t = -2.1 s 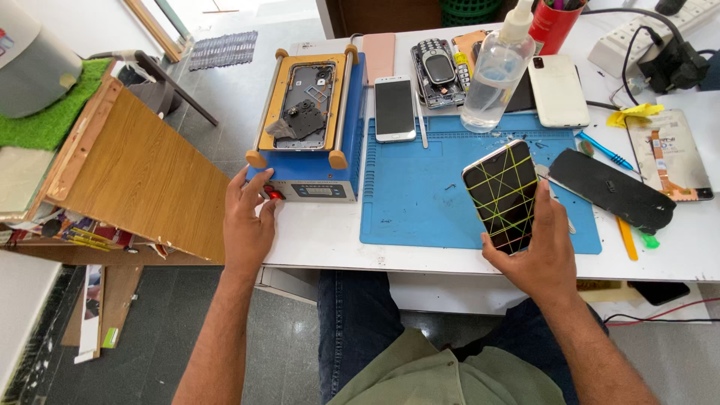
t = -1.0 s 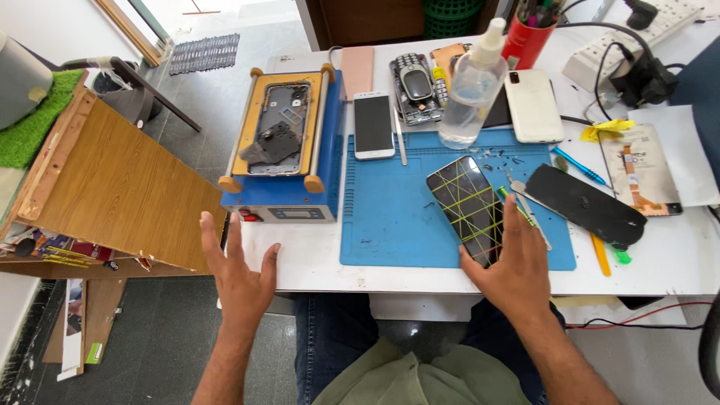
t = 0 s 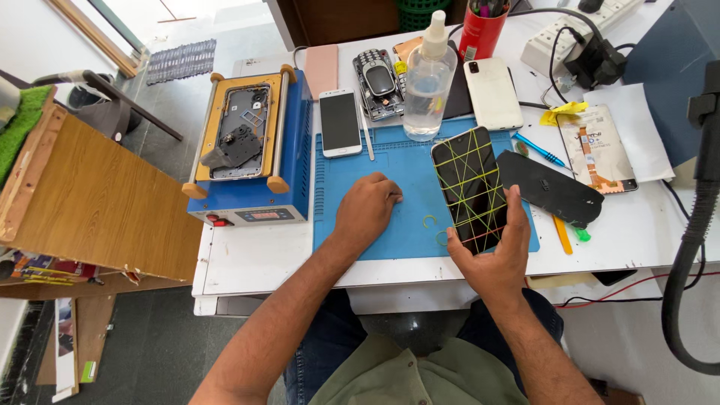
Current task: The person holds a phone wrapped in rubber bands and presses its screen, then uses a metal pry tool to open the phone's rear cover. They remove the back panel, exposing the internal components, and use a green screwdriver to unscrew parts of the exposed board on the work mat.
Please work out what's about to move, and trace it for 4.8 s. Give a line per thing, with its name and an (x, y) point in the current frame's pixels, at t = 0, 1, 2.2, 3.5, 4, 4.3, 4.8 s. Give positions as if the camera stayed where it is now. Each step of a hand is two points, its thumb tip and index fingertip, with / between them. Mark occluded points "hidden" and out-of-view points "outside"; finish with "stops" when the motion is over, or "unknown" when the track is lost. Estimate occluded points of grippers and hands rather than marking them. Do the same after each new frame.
black phone wrapped in rubber bands: (470, 189) (486, 194) (424, 198) (428, 199) (429, 201) (429, 202) (423, 202)
black power plug with cord: (608, 64) (608, 64) (625, 64) (578, 21) stops
black power plug with cord: (591, 4) (591, 4) (591, 4) (591, 4) outside outside (621, 14)
left hand: (399, 197)/(397, 193) (406, 185)/(409, 184) (426, 174)/(457, 175) (429, 175)/(461, 180) (431, 176)/(463, 181) (431, 178)/(461, 183) (425, 180)/(454, 181)
right hand: (452, 234)/(515, 192) (466, 241)/(530, 196) (627, 66)/(651, 61) outside outside (634, 3)/outside (604, 21)/(622, 7)

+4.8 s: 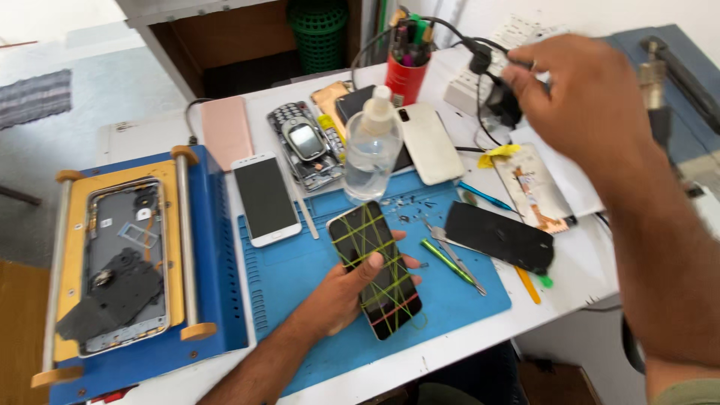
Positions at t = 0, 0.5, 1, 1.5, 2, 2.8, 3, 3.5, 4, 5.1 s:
black phone wrapped in rubber bands: (375, 270) (366, 275) (364, 277) (362, 278) (370, 271) (367, 271) (365, 282) (375, 295) (379, 304) (350, 278)
red charging cable: outside outside outside outside (641, 368) (608, 385) (591, 378) outside outside outside
left hand: (375, 251)/(400, 237) (369, 258)/(393, 240) (366, 262)/(392, 244) (358, 261)/(387, 245) (366, 252)/(396, 236) (363, 253)/(394, 241) (351, 260)/(390, 246) (337, 256)/(405, 256) (362, 274)/(411, 270) (324, 249)/(372, 242)
right hand: (518, 77)/(530, 63) outside (523, 364)/(519, 364) (594, 272)/(593, 276) outside outside outside (543, 350)/(496, 339) (495, 381)/outside (395, 356)/(400, 336)

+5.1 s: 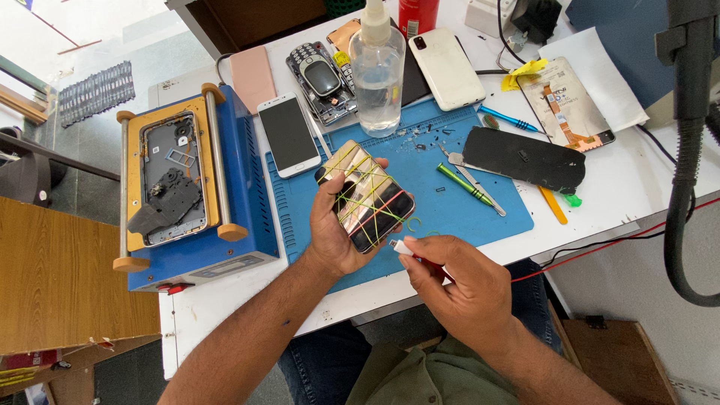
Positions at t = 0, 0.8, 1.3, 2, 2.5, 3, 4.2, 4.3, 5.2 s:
black phone wrapped in rubber bands: (364, 197) (362, 192) (375, 199) (496, 171) (578, 88) (581, 92) (575, 98) (574, 99) (560, 110)
red charging cable: (523, 277) (541, 269) (560, 268) (531, 330) (611, 261) (597, 266) stops
left hand: (338, 168)/(386, 162) (351, 182)/(377, 162) (370, 192)/(390, 169) (409, 214)/(418, 178) (427, 223)/(441, 197) (427, 227)/(443, 206) (429, 230)/(446, 214) stops
right hand: (405, 262)/(410, 243) (426, 244)/(432, 229) (438, 244)/(448, 226) (491, 233)/(549, 138) (560, 135)/(636, 54) (557, 141)/(635, 66) (560, 148)/(632, 81) (561, 147)/(628, 81) (606, 111)/(622, 82)

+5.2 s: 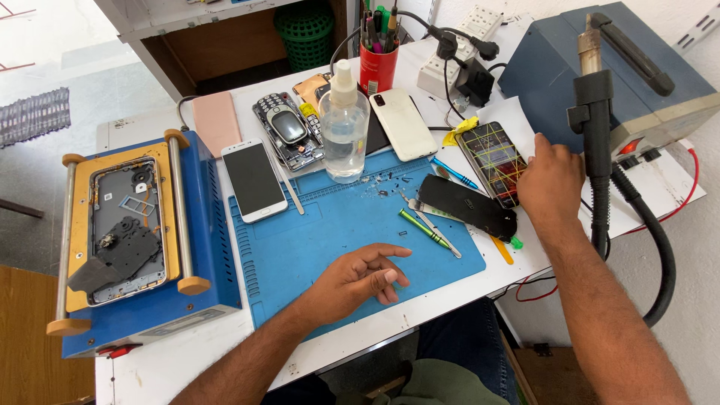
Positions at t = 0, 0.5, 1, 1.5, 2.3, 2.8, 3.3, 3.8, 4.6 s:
black phone wrapped in rubber bands: (495, 163) (469, 165) stops
red charging cable: (538, 298) (451, 314) stops
white-backed smartphone: (403, 125) (403, 125) (403, 125) (403, 125) (403, 125) (399, 114) (438, 102) (434, 105) (424, 111)
left hand: (392, 271)/(407, 256) (317, 189)/(358, 186) (303, 173)/(351, 169) (314, 185)/(358, 180) (342, 201)/(374, 199) (347, 201)/(376, 200) (349, 202)/(378, 200) stops
right hand: (530, 164)/(539, 141) (355, 303)/(349, 291) (269, 345)/(265, 314) (311, 342)/(308, 335) (534, 227)/(540, 221) (398, 148)/(419, 113) (468, 103)/(458, 100) (457, 109)/(463, 96) (412, 139)/(424, 120)

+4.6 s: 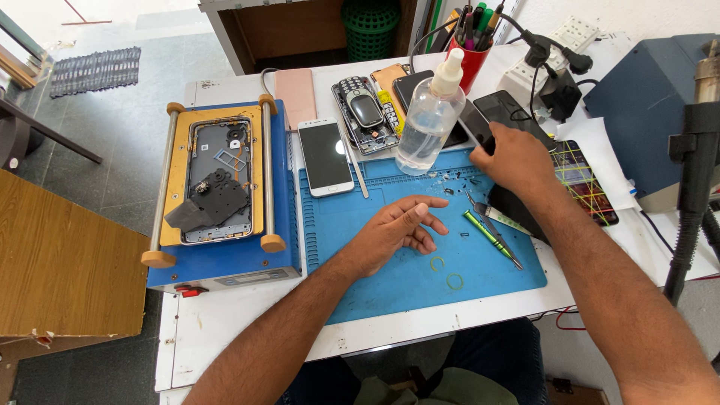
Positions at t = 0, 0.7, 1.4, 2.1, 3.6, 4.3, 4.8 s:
silver-backed smartphone with stickers: (476, 124) (479, 206) (405, 230) (423, 208) (458, 201) (382, 185) (355, 170)
metal tweezers: (495, 234) (495, 234) (495, 234) (495, 234) (495, 234) (495, 234) (481, 221)
left hand: (421, 204)/(444, 206) (415, 206)/(433, 195) (366, 176)/(422, 166) (371, 173)/(390, 165) (419, 219)/(413, 189) (398, 202)/(385, 172) (372, 182)/(355, 160)
right hand: (480, 149)/(494, 131) (515, 219)/(500, 207) (423, 239)/(403, 242) (457, 209)/(426, 198) (541, 183)/(458, 185) (570, 189)/(561, 185) (486, 231)/(494, 232)

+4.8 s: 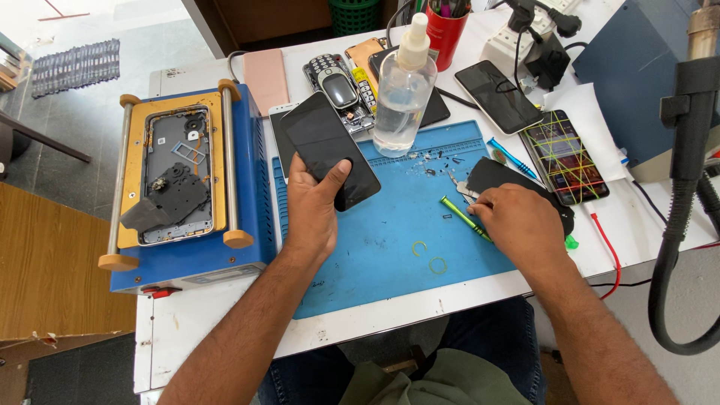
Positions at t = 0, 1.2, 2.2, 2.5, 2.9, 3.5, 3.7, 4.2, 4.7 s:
silver-backed smartphone with stickers: (330, 152) (348, 157) (352, 156) (352, 156) (353, 156) (354, 157) (354, 157) (353, 156) (345, 152)
metal tweezers: (467, 198) (479, 225) (466, 204) (475, 215) (463, 210) (475, 209) (480, 218) (460, 252) (431, 235)
left hand: (347, 163)/(329, 141) (365, 170)/(350, 145) (369, 171)/(351, 144) (369, 172)/(353, 145) (369, 172)/(352, 143) (369, 172)/(353, 145) (370, 173)/(353, 143) (370, 173)/(353, 145) (363, 167)/(346, 141)
right hand: (474, 209)/(483, 209) (493, 214)/(473, 194) (477, 212)/(460, 226) (490, 202)/(462, 228) (478, 225)/(452, 206) (471, 229)/(461, 218) (465, 239)/(466, 221) (449, 264)/(447, 253) (429, 246)/(436, 241)

